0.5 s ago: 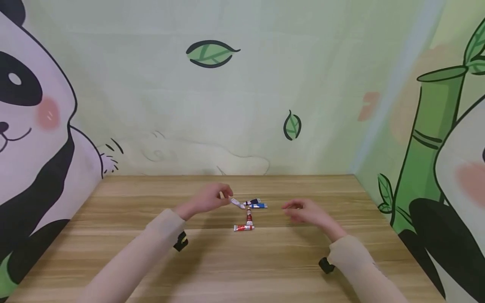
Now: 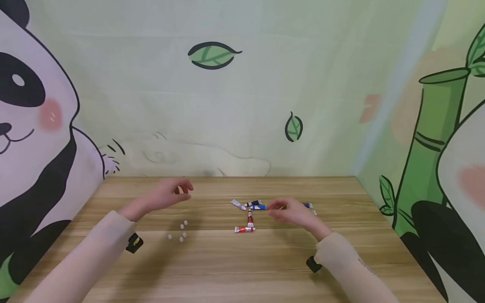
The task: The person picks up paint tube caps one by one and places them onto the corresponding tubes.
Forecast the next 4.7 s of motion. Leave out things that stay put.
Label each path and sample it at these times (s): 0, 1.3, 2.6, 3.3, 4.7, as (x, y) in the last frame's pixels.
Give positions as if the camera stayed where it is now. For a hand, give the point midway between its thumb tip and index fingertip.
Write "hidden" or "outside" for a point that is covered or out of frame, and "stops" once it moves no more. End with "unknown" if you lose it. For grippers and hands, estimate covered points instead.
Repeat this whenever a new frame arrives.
orange paint tube: (244, 230) (244, 230) (237, 231) (236, 236) (244, 235)
small white tube cap: (170, 237) (170, 237) (171, 237) (174, 239) (181, 233)
left hand: (194, 191) (170, 222) (176, 229) (178, 234) (186, 228)
right hand: (263, 205) (249, 219) (233, 226) (232, 231) (235, 224)

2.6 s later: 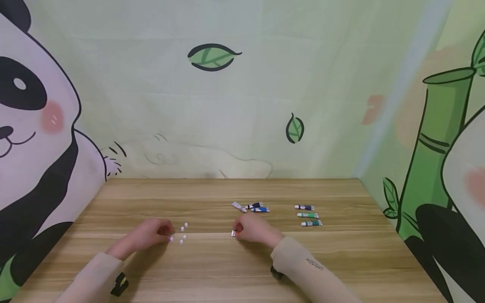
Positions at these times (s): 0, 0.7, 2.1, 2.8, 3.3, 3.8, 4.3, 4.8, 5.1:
orange paint tube: (237, 234) (236, 239) (244, 238) (246, 216) (250, 182) (259, 164) (264, 159) (253, 162) (250, 163)
small white tube cap: (171, 239) (174, 241) (182, 235) (171, 206) (163, 179) (173, 170) (201, 160) (224, 164) (229, 165)
left hand: (176, 231) (179, 236) (186, 230) (177, 203) (169, 179) (179, 169) (204, 163) (224, 166) (228, 167)
right hand: (234, 228) (233, 233) (236, 227) (239, 203) (246, 173) (257, 157) (263, 155) (257, 159) (253, 162)

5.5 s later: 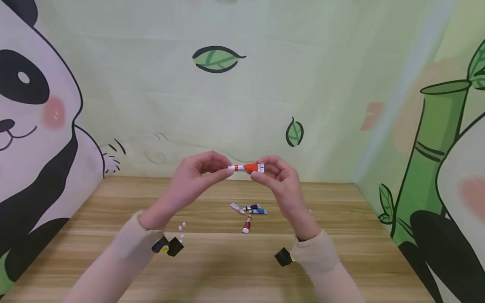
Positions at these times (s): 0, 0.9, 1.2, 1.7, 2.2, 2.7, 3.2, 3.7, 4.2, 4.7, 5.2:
orange paint tube: (249, 167) (248, 178) (246, 178) (248, 176) (247, 178) (250, 178) (250, 178) (248, 179) (253, 182) (273, 182) (302, 193)
small white tube cap: (231, 167) (231, 176) (228, 176) (231, 173) (230, 175) (237, 178) (236, 178) (234, 179) (238, 182) (260, 183) (292, 192)
left hand: (231, 169) (232, 177) (231, 176) (226, 173) (231, 177) (237, 178) (235, 178) (233, 177) (238, 180) (258, 182) (285, 190)
right hand: (252, 168) (250, 182) (248, 182) (249, 180) (247, 182) (253, 178) (251, 179) (251, 180) (260, 182) (278, 181) (302, 192)

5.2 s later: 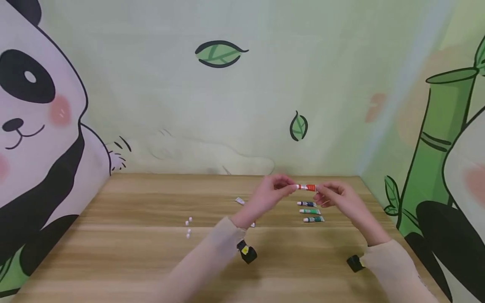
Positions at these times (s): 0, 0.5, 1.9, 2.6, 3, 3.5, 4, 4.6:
orange paint tube: (307, 187) (317, 205) (319, 226) stops
small white tube cap: (297, 186) (308, 205) (310, 226) stops
left hand: (290, 184) (300, 202) (301, 221) stops
right hand: (307, 186) (316, 200) (319, 222) stops

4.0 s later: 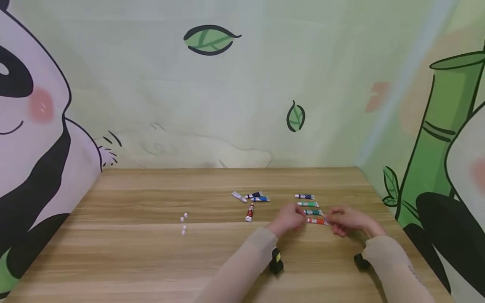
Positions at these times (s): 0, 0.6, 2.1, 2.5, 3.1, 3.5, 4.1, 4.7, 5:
left hand: (299, 214) (298, 214) (268, 236) (244, 220) (195, 185) (180, 183) (185, 206) (188, 215) (189, 219)
right hand: (316, 215) (315, 214) (306, 219) (295, 216) (286, 210) (276, 208) (267, 206) (264, 205) (260, 205)

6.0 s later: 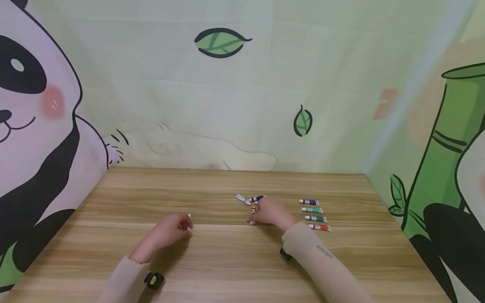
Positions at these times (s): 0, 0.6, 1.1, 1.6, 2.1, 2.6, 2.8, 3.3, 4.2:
dark red paint tube: (252, 216) (250, 217) (252, 219) (251, 217) (264, 212) (289, 191) (295, 186) (296, 170) (270, 168)
small white tube cap: hidden hidden (185, 234) (183, 234) (179, 230) (162, 214) (161, 208) (172, 181) (208, 171)
left hand: (193, 224) (192, 226) (187, 226) (185, 228) (181, 223) (168, 208) (167, 203) (177, 179) (209, 170)
right hand: (251, 214) (249, 217) (250, 218) (252, 215) (262, 210) (283, 192) (288, 186) (290, 172) (269, 173)

